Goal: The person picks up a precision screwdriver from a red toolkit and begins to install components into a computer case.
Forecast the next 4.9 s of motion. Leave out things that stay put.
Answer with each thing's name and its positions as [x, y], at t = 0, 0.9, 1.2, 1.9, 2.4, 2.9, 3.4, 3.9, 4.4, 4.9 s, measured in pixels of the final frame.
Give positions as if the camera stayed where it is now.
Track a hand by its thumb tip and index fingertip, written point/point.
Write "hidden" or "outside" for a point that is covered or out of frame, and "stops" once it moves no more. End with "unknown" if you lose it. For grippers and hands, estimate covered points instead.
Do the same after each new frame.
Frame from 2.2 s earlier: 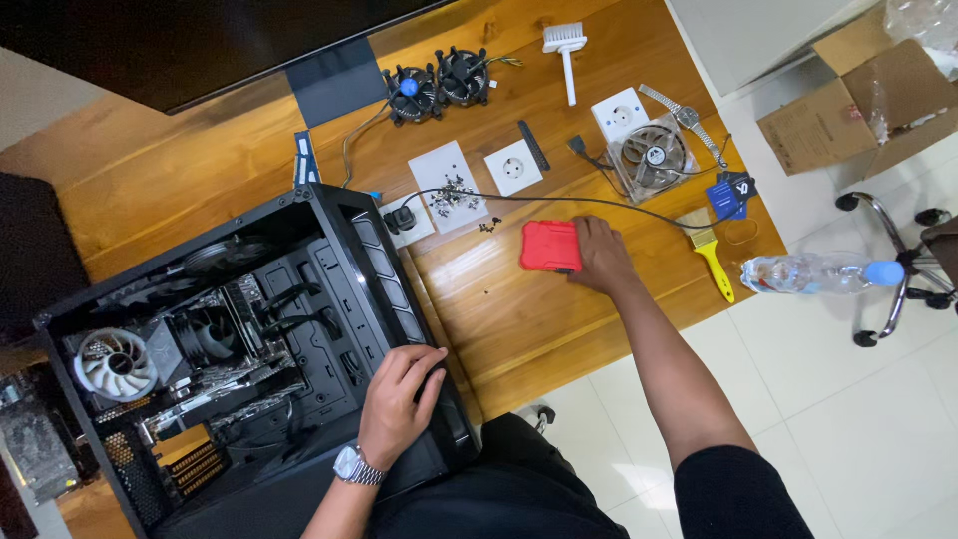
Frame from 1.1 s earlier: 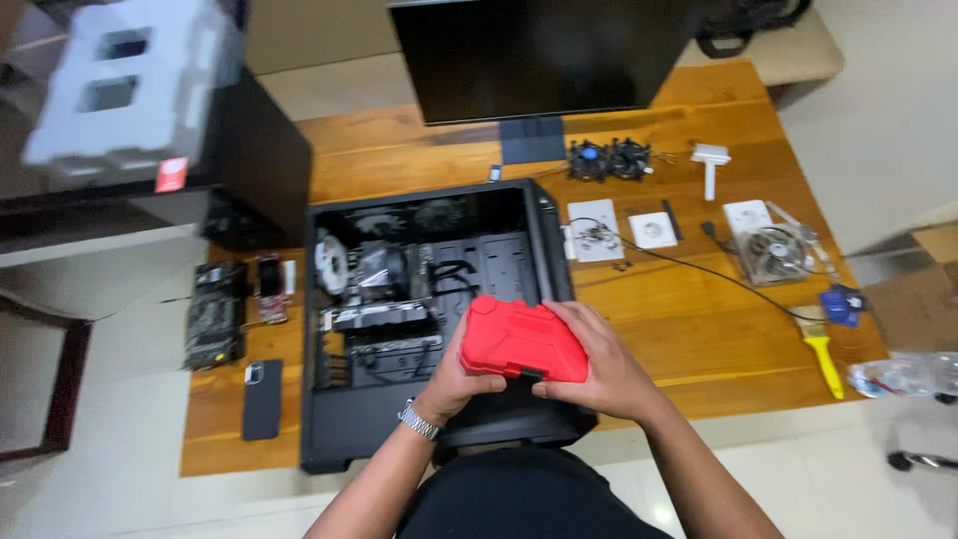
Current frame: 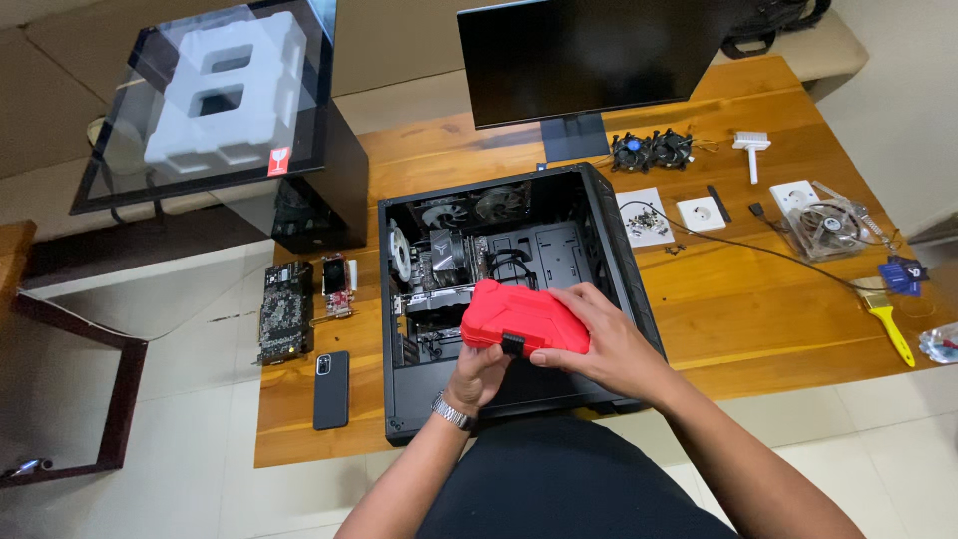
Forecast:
red screwdriver toolkit case: [524, 322] [530, 313] [520, 307] [512, 296] [507, 304] [510, 306] [509, 305] [512, 309] [518, 325] [507, 343]
red and black precision screwdriver: hidden [538, 266] [548, 265] [534, 251] [522, 250] [527, 249] [524, 250] [540, 267] [553, 281] [539, 285]
small red ring-shaped tool: hidden [528, 320] [506, 312] [508, 305] [517, 278] [523, 284] [524, 285] [523, 287] [533, 308] [527, 325]
left hand: [508, 348]/[496, 301] [477, 344]/[499, 307] [482, 333]/[499, 305] [501, 338]/[510, 305] [501, 343]/[505, 311] [503, 348]/[505, 313] [505, 346]/[509, 315] [480, 335]/[498, 307] [484, 341]/[502, 315] [474, 354]/[494, 330]
right hand: [528, 363]/[547, 293] [554, 276]/[558, 307] [567, 259]/[558, 293] [495, 315]/[504, 299] [522, 275]/[520, 280] [528, 275]/[526, 279] [519, 290]/[512, 273] [572, 250]/[573, 248] [545, 283]/[540, 261] [523, 287]/[526, 271]

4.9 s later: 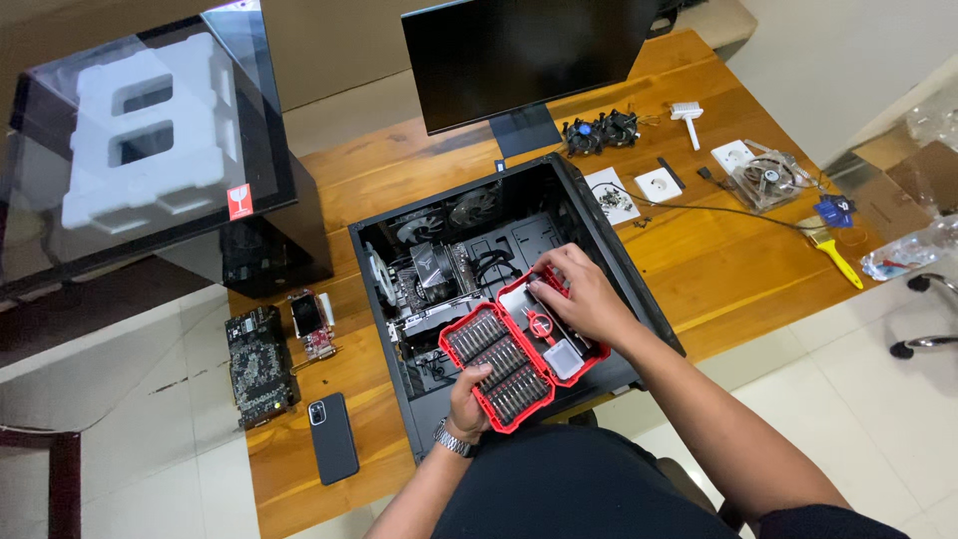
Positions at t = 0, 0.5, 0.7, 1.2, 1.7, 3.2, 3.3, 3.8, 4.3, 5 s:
red screwdriver toolkit case: [522, 347] [508, 359] [504, 355] [501, 343] [547, 375] [613, 364] [614, 362] [615, 346] [601, 343] [703, 271]
red and black precision screwdriver: [551, 283] [542, 291] [541, 290] [538, 288] [592, 312] hidden hidden [649, 292] [732, 301] [784, 344]
small red ring-shaped tool: [539, 325] [527, 339] [520, 335] [518, 327] [567, 354] [623, 345] [624, 342] [626, 330] [604, 324] [723, 264]
left hand: [486, 366]/[499, 335] [470, 368]/[489, 342] [466, 362]/[482, 340] [464, 342]/[445, 308] [488, 357]/[485, 323] [598, 315]/[583, 298] [600, 313]/[584, 293] [598, 299]/[588, 285] [565, 283]/[566, 286] [658, 244]/[648, 222]
right hand: [535, 288]/[534, 271] [519, 295]/[531, 285] [523, 288]/[534, 292] [523, 294]/[518, 269] [576, 312]/[568, 297] [629, 299]/[627, 284] [630, 297]/[631, 283] [637, 302]/[632, 285] [692, 296]/[677, 295] [753, 307]/[746, 316]

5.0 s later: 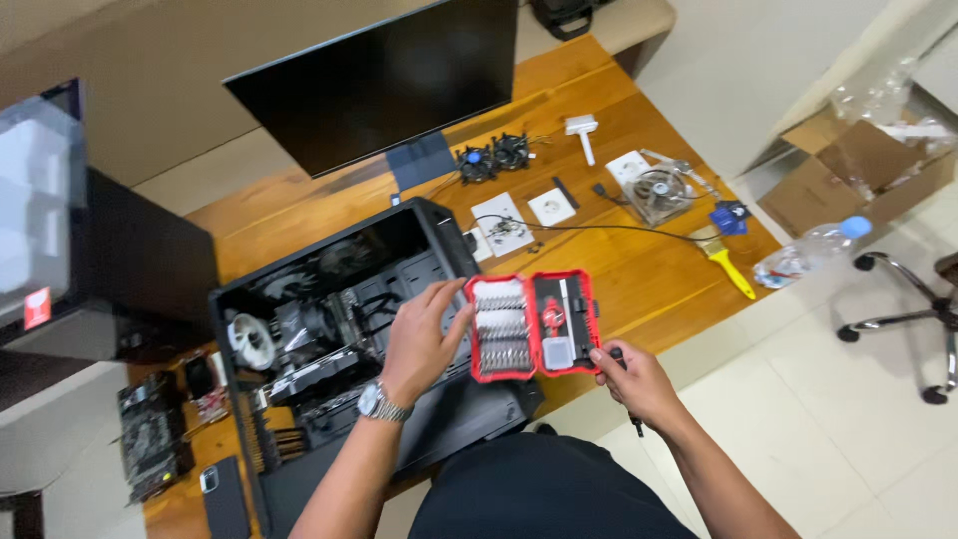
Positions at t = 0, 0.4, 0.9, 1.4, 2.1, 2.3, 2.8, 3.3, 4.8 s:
red screwdriver toolkit case: [533, 325] [621, 296] [619, 292] [601, 303] [567, 337] [538, 327] [409, 320] [370, 356] [371, 364]
red and black precision screwdriver: [626, 389] [671, 368] [658, 353] [670, 341] [591, 237] [573, 246] [529, 314] [476, 344] [503, 300]
small red ring-shaped tool: [552, 316] [636, 298] [633, 292] [613, 297] [546, 309] [510, 307] [385, 359] [341, 396] [343, 409]
left hand: [468, 309]/[464, 283] [479, 356]/[481, 335] [485, 368]/[486, 352] [497, 355]/[496, 339] [531, 352]/[534, 355] [507, 351]/[514, 366] [423, 374]/[441, 359] [378, 418]/[408, 403] [378, 434]/[395, 443]
right hand: [595, 353]/[593, 361] [649, 333]/[649, 343] [641, 323]/[641, 333] [641, 315]/[640, 322] [563, 250]/[570, 262] [519, 226]/[528, 246] [491, 288]/[473, 284] [440, 323]/[430, 327] [486, 310]/[483, 288]

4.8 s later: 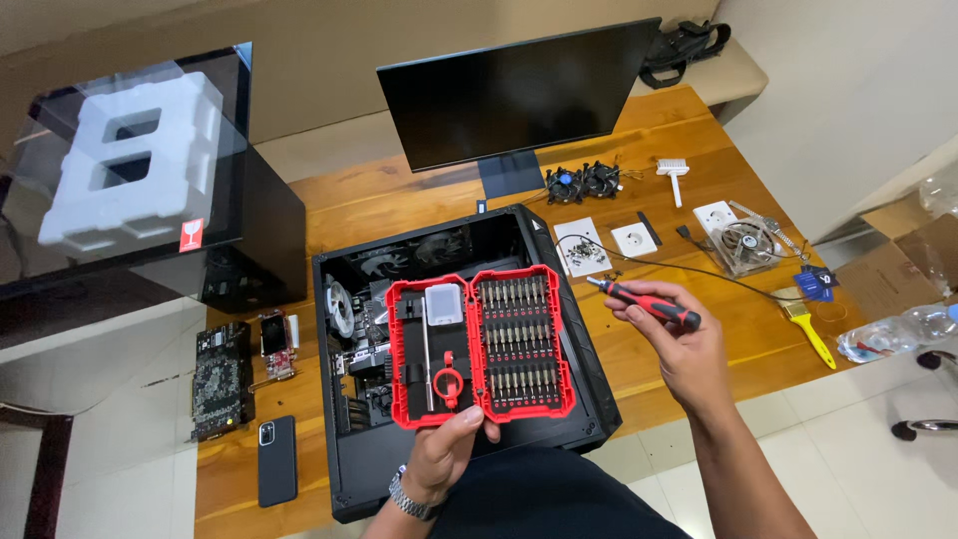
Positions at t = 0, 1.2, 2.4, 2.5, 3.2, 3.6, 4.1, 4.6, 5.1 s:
red and black precision screwdriver: [647, 304] [593, 346] [553, 326] [550, 325] [548, 323] [547, 320] [542, 316] [554, 327] [583, 313]
small red ring-shaped tool: [448, 383] [462, 392] [463, 384] [462, 385] [470, 391] [471, 389] [464, 384] [445, 374] [461, 386]
left hand: [476, 414]/[493, 426] [498, 437]/[506, 415] [495, 425]/[504, 404] [495, 424]/[504, 404] [506, 412]/[518, 420] [507, 412]/[519, 416] [499, 404]/[515, 412] [479, 395]/[488, 401] [485, 429]/[493, 412]
right hand: [628, 310]/[625, 290] [582, 362]/[571, 336] [549, 373]/[539, 336] [562, 365]/[544, 337] [555, 355]/[538, 330] [556, 354]/[541, 326] [551, 351]/[535, 323] [563, 350]/[552, 311] [562, 323]/[565, 306]

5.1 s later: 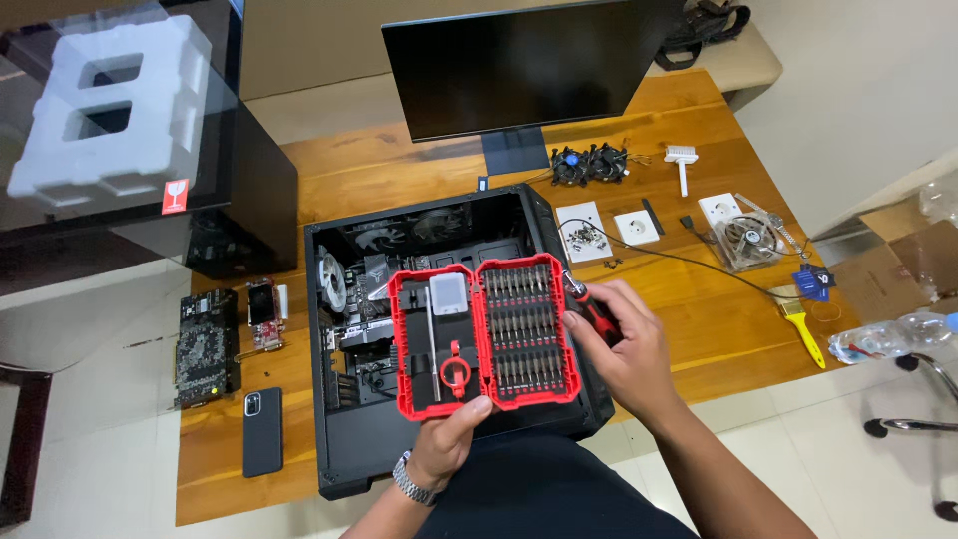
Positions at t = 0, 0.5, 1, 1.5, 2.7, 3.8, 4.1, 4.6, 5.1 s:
red screwdriver toolkit case: [484, 335] [486, 342] [487, 343] [483, 343] [483, 329] [484, 307] [497, 313] [491, 328] [492, 291]
red and black precision screwdriver: [590, 308] [574, 300] [563, 298] [545, 295] [537, 302] [582, 307] [596, 304] [579, 325] [569, 341]
small red ring-shaped tool: [455, 371] [463, 380] [468, 379] [478, 382] [460, 360] [458, 344] [474, 352] [466, 376] [472, 340]
left hand: [477, 415]/[487, 400] [491, 430]/[499, 407] [499, 426]/[501, 399] [513, 403]/[507, 365] [494, 386]/[481, 347] [488, 386]/[490, 361] [452, 427]/[362, 308] [487, 433]/[481, 280] [506, 368]/[475, 267]
right hand: [568, 318]/[571, 300] [554, 307]/[561, 293] [551, 301]/[558, 291] [542, 299]/[552, 295] [541, 314]/[540, 283] [564, 325]/[564, 345] [578, 322]/[567, 333] [557, 334]/[564, 354] [574, 367]/[560, 324]

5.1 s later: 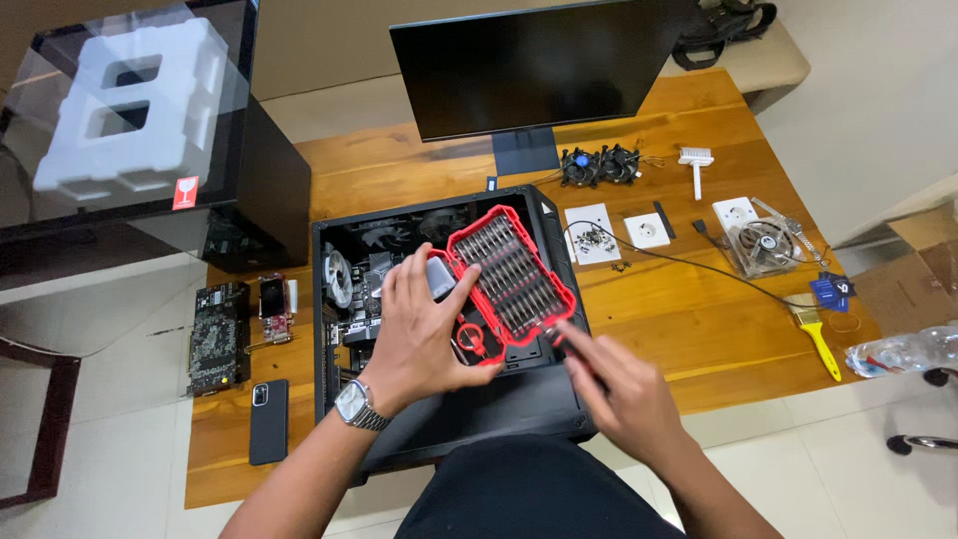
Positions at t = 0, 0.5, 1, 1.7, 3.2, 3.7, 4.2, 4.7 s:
red screwdriver toolkit case: [491, 290] [495, 279] [497, 284] [508, 292] [726, 361] [733, 377] [688, 325] [688, 319]
red and black precision screwdriver: [566, 343] [545, 340] [545, 339] [586, 350] [741, 398] [749, 411] [800, 441] [807, 461]
small red ring-shaped tool: [470, 338] [482, 331] [487, 337] [498, 342] [710, 388] [716, 394] hidden hidden
left hand: [503, 367]/[474, 266] [512, 350]/[481, 261] [516, 353]/[482, 266] [523, 362]/[495, 273] [705, 421]/[732, 351] [731, 430]/[732, 365] [704, 365]/[686, 304] [707, 356]/[684, 303]
right hand: [570, 369]/[557, 326] [557, 363]/[541, 330] [558, 362]/[540, 327] [561, 354]/[572, 339] [720, 395]/[719, 401] [739, 416]/[739, 423] [780, 433]/[776, 443] [783, 452]/[779, 465]

